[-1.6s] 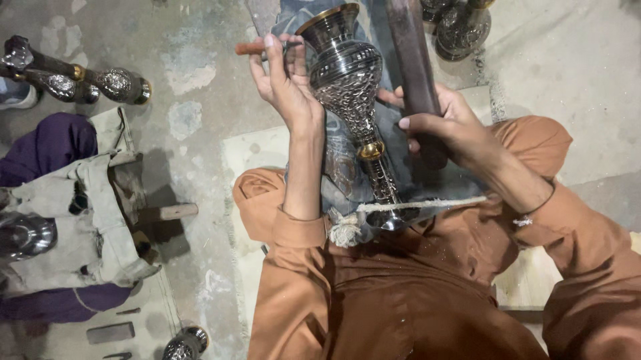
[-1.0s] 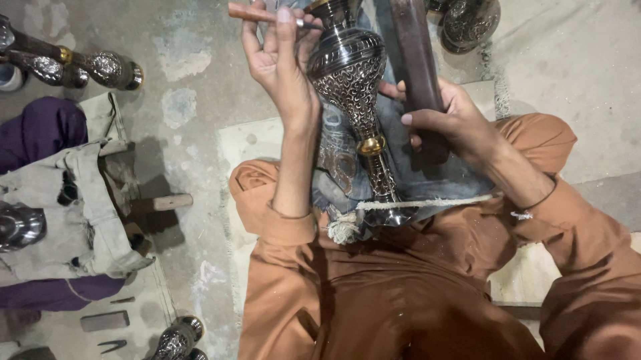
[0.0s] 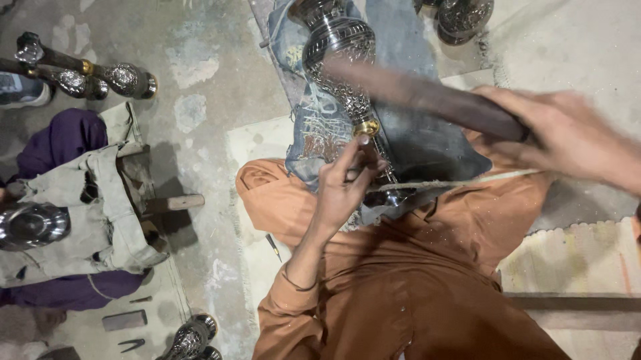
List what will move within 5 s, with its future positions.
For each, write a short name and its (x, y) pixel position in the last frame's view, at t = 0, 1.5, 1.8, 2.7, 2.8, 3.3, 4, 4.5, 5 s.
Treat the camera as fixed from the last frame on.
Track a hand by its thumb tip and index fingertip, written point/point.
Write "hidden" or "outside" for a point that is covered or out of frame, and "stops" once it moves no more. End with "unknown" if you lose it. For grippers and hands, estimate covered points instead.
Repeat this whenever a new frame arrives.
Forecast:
small chisel with orange handle: (365, 153) (366, 153) (365, 158) (377, 147) (383, 146) (388, 151) (389, 152) (388, 159) (386, 160)
long dark wooden mallet stick: (429, 97) (437, 93) (428, 119) (445, 107) (477, 58) (462, 115) (446, 121) (463, 123) (447, 134)
left hand: (370, 168)/(366, 133) (372, 167)/(369, 138) (373, 169)/(374, 137) (389, 163)/(387, 130) (389, 165)/(388, 134) (390, 171)/(395, 153) (387, 173)/(394, 157) (388, 176)/(395, 153) (387, 177)/(394, 158)
right hand: (495, 144)/(472, 95) (487, 123)/(459, 74) (521, 127)/(481, 75) (503, 121)/(487, 61) (503, 126)/(479, 69) (574, 122)/(514, 89) (519, 148)/(504, 86) (531, 152)/(509, 90) (522, 155)/(503, 95)

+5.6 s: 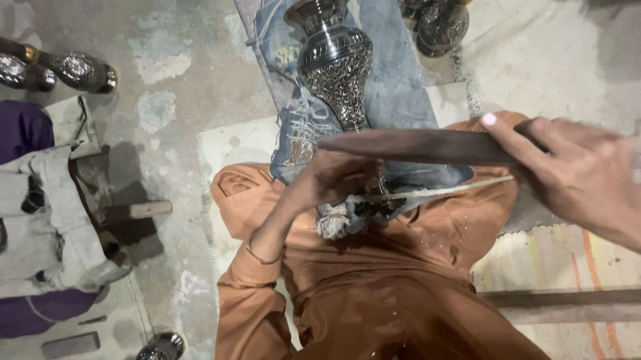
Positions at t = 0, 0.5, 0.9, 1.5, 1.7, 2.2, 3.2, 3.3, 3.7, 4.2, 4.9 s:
small chisel with orange handle: (371, 166) (371, 164) (375, 154) (371, 156) (372, 158) (372, 162) (378, 150) (378, 150) (379, 144) (375, 148) (376, 151)
long dark wooden mallet stick: (429, 146) (460, 135) (440, 124) (451, 106) (462, 122) (469, 127) (473, 113) (581, 71) (442, 138) (458, 126) (485, 88)
left hand: (372, 181)/(374, 168) (374, 177)/(381, 156) (376, 172)/(387, 140) (369, 173)/(381, 149) (368, 173)/(380, 150) (366, 177)/(381, 151) (377, 170)/(382, 133) (377, 169)/(382, 133) (378, 164)/(388, 126) (375, 166)/(383, 128) (373, 169)/(384, 132)
right hand: (509, 165)/(491, 121) (494, 163)/(512, 129) (511, 152)/(508, 111) (481, 159)/(485, 111) (490, 162)/(495, 106) (510, 170)/(500, 120) (507, 145)/(543, 93) (491, 146)/(524, 94) (483, 170)/(481, 130) (491, 150)/(511, 118) (492, 163)/(497, 114)

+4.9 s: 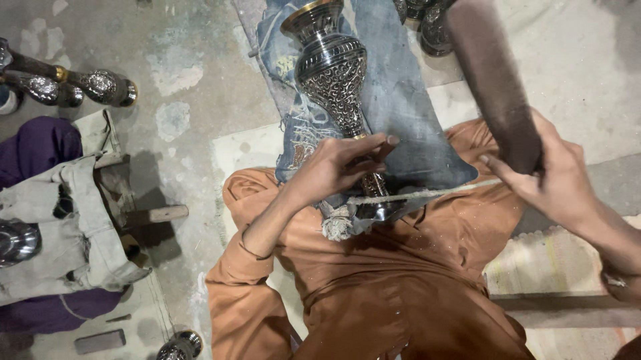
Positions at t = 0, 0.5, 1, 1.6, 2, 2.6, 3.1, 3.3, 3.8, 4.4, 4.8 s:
long dark wooden mallet stick: (493, 85) (451, 136) (493, 115) (456, 132) (448, 127) (456, 133) (477, 124) (447, 126) (468, 116) (477, 129) (475, 122)
left hand: (379, 170)/(388, 133) (376, 169)/(391, 137) (380, 169)/(396, 143) (383, 164)/(395, 124) (385, 161)/(393, 125) (385, 159)/(396, 116) (383, 159)/(391, 122) (382, 160)/(393, 123) (382, 162)/(397, 124) (381, 164)/(400, 127) (382, 164)/(400, 129)
right hand: (503, 161)/(506, 111) (490, 165)/(505, 114) (485, 173)/(494, 133) (495, 170)/(494, 125) (491, 150)/(518, 102) (483, 178)/(487, 131) (480, 151)/(508, 112) (475, 162)/(494, 122) (480, 160)/(504, 113) (487, 166)/(507, 113) (492, 152)/(520, 118)

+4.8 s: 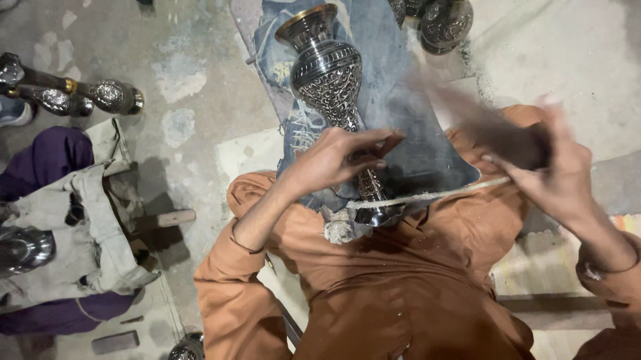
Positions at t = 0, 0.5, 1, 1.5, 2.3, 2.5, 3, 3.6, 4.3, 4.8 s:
small chisel with orange handle: (385, 147) (386, 147) (387, 139) (390, 141) (268, 77) (249, 61) (258, 46) (248, 28) (337, 162) (350, 172)
long dark wooden mallet stick: (479, 120) (451, 134) (462, 134) (458, 132) (478, 91) (437, 104) (427, 159) (413, 150) (452, 103) (448, 117)
left hand: (384, 165)/(402, 130) (382, 166)/(398, 131) (384, 159)/(396, 122) (386, 161)/(402, 130) (286, 90)/(275, 67) (255, 50)/(258, 46) (294, 27)/(275, 36) (286, 30)/(252, 12) (356, 169)/(337, 149) (364, 170)/(350, 149)
right hand: (497, 150)/(525, 115) (480, 162)/(511, 115) (486, 175)/(499, 126) (487, 163)/(520, 117) (466, 168)/(477, 136) (438, 183)/(438, 140) (409, 223)/(418, 200) (418, 221)/(423, 196) (492, 172)/(494, 104) (527, 146)/(506, 88)

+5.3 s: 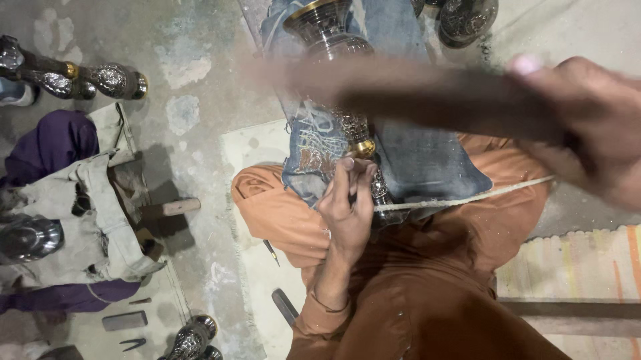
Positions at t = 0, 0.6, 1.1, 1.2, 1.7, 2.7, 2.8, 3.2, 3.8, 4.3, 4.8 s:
small chisel with orange handle: (354, 175) (355, 169) (353, 171) (356, 165) (355, 165) (359, 160) stops
long dark wooden mallet stick: (416, 95) (408, 114) (416, 128) (396, 97) (411, 123) (405, 111) (415, 110) (417, 120) (401, 110) (420, 125) (422, 62)
right hand: (524, 136)/(493, 90) (509, 144)/(463, 113) (498, 145)/(452, 96) (499, 148)/(445, 101) (494, 144)/(449, 85) (487, 123)/(459, 68) (495, 124)/(453, 81) (519, 129)/(473, 92) (514, 135)/(473, 95) (512, 131)/(476, 77) (501, 135)/(469, 86)

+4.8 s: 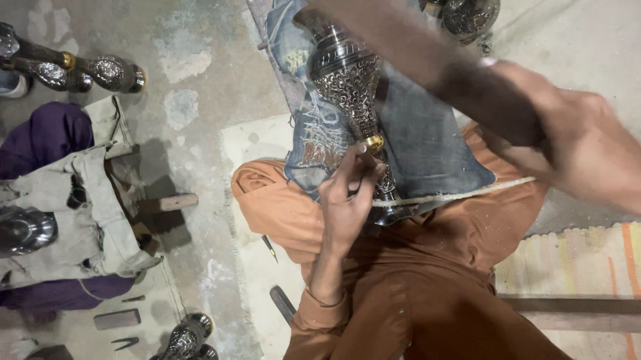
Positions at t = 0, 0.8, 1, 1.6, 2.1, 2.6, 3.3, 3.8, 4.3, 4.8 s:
long dark wooden mallet stick: (426, 58) (418, 115) (423, 56) (413, 106) (419, 114) (417, 121) (407, 70) (416, 126) (432, 96) (423, 124)
left hand: (376, 169)/(361, 142) (375, 165)/(366, 141) (374, 165)/(364, 136) (366, 174)/(358, 147) (364, 174)/(363, 146) (369, 174)/(365, 161) (371, 174)/(361, 137) (374, 175)/(366, 146) (376, 174)/(376, 154) (375, 171)/(377, 153)
right hand: (502, 131)/(471, 82) (509, 134)/(478, 80) (501, 123)/(496, 62) (507, 130)/(475, 76) (503, 118)/(457, 76) (478, 143)/(443, 85) (505, 134)/(458, 95) (483, 144)/(449, 100) (482, 148)/(455, 100) (505, 141)/(476, 94)

